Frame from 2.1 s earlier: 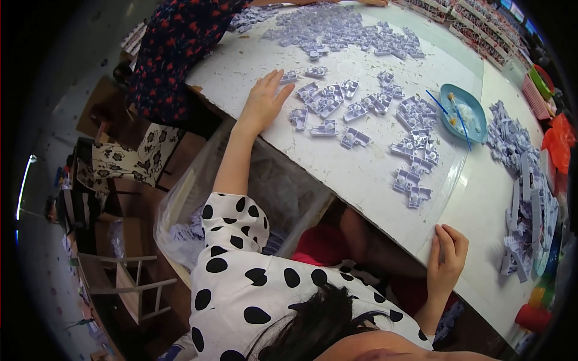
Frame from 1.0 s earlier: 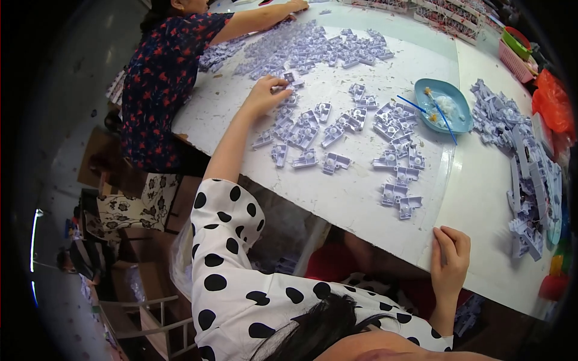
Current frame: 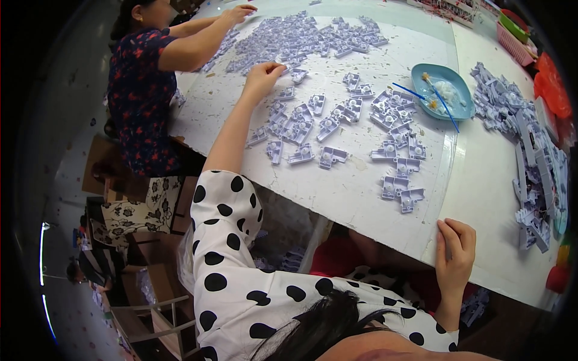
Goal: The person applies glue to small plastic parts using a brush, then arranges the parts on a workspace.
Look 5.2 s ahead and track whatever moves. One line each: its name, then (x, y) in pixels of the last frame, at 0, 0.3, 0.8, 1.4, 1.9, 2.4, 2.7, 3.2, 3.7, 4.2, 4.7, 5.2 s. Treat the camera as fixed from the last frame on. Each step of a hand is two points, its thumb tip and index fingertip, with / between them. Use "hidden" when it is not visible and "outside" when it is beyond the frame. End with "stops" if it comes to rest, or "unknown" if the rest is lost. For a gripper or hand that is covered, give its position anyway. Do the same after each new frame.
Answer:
left hand: (284, 70)/(283, 71) (269, 63)/(269, 60) (325, 84)/(323, 74) (294, 60)/(295, 56) (287, 71)/(295, 60) (301, 91)/(314, 84) (320, 60)/(331, 49) (324, 73)/(333, 69) (270, 77)/(281, 63) (282, 113)/(273, 103) (286, 96)/(279, 87) (365, 87)/(343, 69)

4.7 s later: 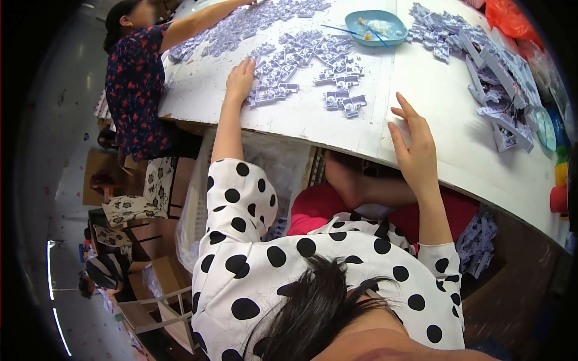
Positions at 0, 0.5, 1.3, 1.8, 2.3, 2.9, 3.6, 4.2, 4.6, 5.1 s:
blue glue brush: (343, 30) (343, 30) (313, 89) (325, 95) (322, 93) (275, 87) (262, 102) (299, 101) (303, 113) (305, 114)
small lavender plastic part: (353, 106) (353, 106) (353, 106) (351, 105) (349, 105) (357, 101) (390, 61) stops
small lavender plastic part: (335, 99) (335, 99) (335, 99) (335, 99) (335, 99) (335, 99) (335, 99) (333, 109) (334, 120) (336, 120)
left hand: (251, 61)/(247, 57) (306, 35)/(291, 29) (297, 72)/(312, 83) (325, 85)/(329, 94) (321, 84)/(325, 93) (259, 81)/(275, 85) (243, 99)/(260, 98) (284, 96)/(298, 100) (297, 107)/(304, 115) (301, 106)/(306, 115)
right hand: (393, 126)/(399, 94) (392, 125)/(396, 97) (381, 121)/(377, 107) (361, 103)/(358, 96) (360, 103)/(358, 97) (366, 101)/(365, 93) (370, 81)/(368, 72) (346, 108)/(345, 98) (348, 123)/(352, 117) (349, 123)/(351, 115)

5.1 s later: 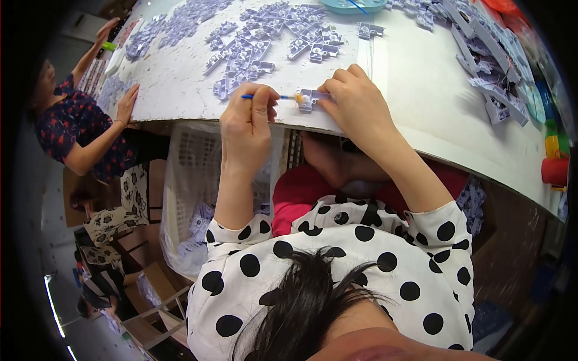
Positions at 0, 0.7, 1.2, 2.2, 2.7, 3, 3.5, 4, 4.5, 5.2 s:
blue glue brush: (273, 97) (215, 107) (212, 114) (297, 85) (297, 85) (239, 86) (194, 112) (275, 94) (284, 101) (283, 95)
small lavender plastic part: (310, 100) (341, 82) (365, 45) (371, 39) stops
small lavender plastic part: (322, 52) (322, 52) (322, 52) (329, 89) (327, 89) (332, 86) (347, 67) (362, 49) stops
small lavender plastic part: (331, 39) (331, 39) (331, 39) (331, 39) (331, 39) (331, 39) (332, 37) (311, 92) stops
left hand: (267, 89)/(274, 99) (190, 110)/(208, 108) (192, 116)/(211, 109) (284, 78)/(294, 84) (290, 77)/(297, 87) (221, 86)/(238, 86) (171, 122)/(188, 114) (260, 91)/(273, 95) (277, 94)/(283, 101) (278, 90)/(285, 98)
right hand: (323, 101)/(325, 92) (350, 86)/(353, 77) (365, 49)/(371, 39) (340, 90)/(341, 80) (339, 89)/(340, 80) (342, 85)/(342, 76) (352, 44)/(346, 28) (319, 99)/(325, 79) (316, 105)/(328, 87) (317, 104)/(328, 86)

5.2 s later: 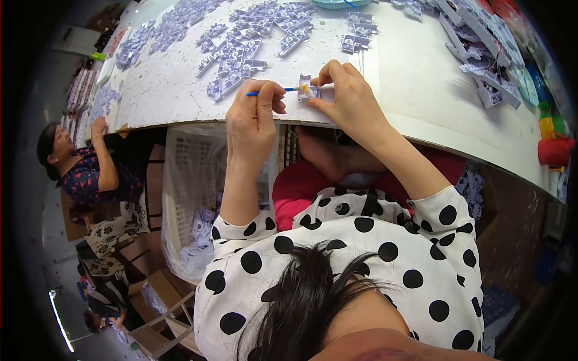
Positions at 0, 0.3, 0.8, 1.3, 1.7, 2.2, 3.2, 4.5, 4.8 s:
blue glue brush: (278, 91) (229, 92) (212, 103) (263, 93) (263, 100) (271, 99) (202, 114) (257, 85) (257, 86)
small lavender plastic part: (309, 88) (323, 69) (331, 49) (331, 49) (331, 49) (331, 49) hidden hidden hidden
small lavender plastic part: (290, 43) (290, 43) (291, 53) (300, 96) (300, 97) (301, 98) (332, 61) stops
small lavender plastic part: hidden hidden hidden (296, 32) (296, 32) (296, 32) (299, 31) (284, 78) (282, 78)
left hand: (273, 86)/(281, 95) (214, 94)/(231, 94) (190, 113)/(207, 105) (251, 93)/(262, 95) (257, 98)/(264, 104) (271, 96)/(275, 104) (185, 121)/(201, 115) (250, 79)/(255, 86) (252, 81)/(257, 87)
right hand: (312, 100)/(323, 81) (324, 81)/(332, 64) (284, 64)/(290, 53) (316, 100)/(315, 88) (316, 100)/(315, 91) (317, 101)/(315, 91) (312, 30)/(303, 20) (295, 75)/(290, 66) (295, 75)/(290, 67)

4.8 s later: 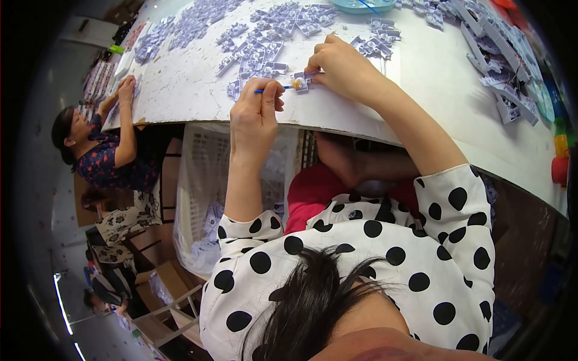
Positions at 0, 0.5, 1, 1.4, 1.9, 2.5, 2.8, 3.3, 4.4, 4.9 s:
blue glue brush: (277, 88) (273, 84) (234, 93) (231, 98) (273, 101) (277, 100) (272, 98) (271, 94) (235, 100) (235, 106)
small lavender plastic part: (303, 81) (313, 71) (322, 62) (331, 45) stops
small lavender plastic part: (276, 69) (276, 69) (276, 69) (276, 70) (302, 93) (309, 92) (305, 93) (306, 94) (303, 93) (308, 89)
left hand: (273, 83)/(277, 90) (269, 79)/(276, 85) (216, 95)/(232, 95) (216, 100)/(229, 99) (266, 101)/(273, 105) (268, 96)/(275, 102) (267, 96)/(272, 101) (266, 92)/(274, 98) (222, 103)/(238, 101) (220, 110)/(235, 106)

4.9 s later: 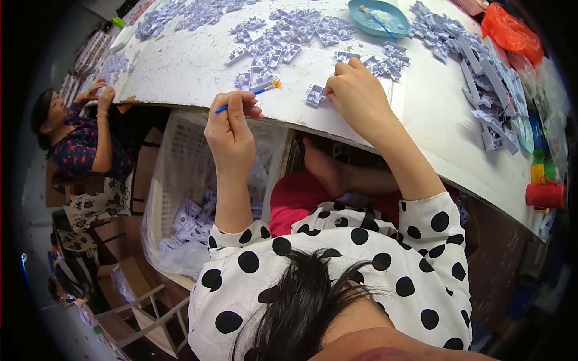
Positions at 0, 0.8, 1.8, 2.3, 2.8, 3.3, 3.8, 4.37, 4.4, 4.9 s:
blue glue brush: (249, 97) (242, 101) (213, 107) (209, 109) (224, 106) (222, 108) (222, 110) (285, 106) (286, 105) (291, 96)
small lavender plastic part: (318, 95) (314, 98) (336, 73) stops
small lavender plastic part: (262, 79) (262, 79) (262, 79) (269, 83) (311, 107) stops
left hand: (234, 97)/(248, 97) (232, 101)/(243, 101) (197, 111)/(213, 107) (191, 115)/(206, 111) (204, 111)/(220, 108) (206, 112)/(221, 108) (204, 114)/(221, 110) (282, 104)/(288, 108) (280, 103)/(287, 107) (286, 89)/(289, 98)
right hand: (333, 94)/(332, 91) (320, 88)/(319, 87) (277, 84)/(274, 79) (283, 83)/(280, 82) (329, 119)/(325, 113) (323, 116)/(322, 111) (325, 118)/(322, 110) (328, 115)/(322, 108) stops

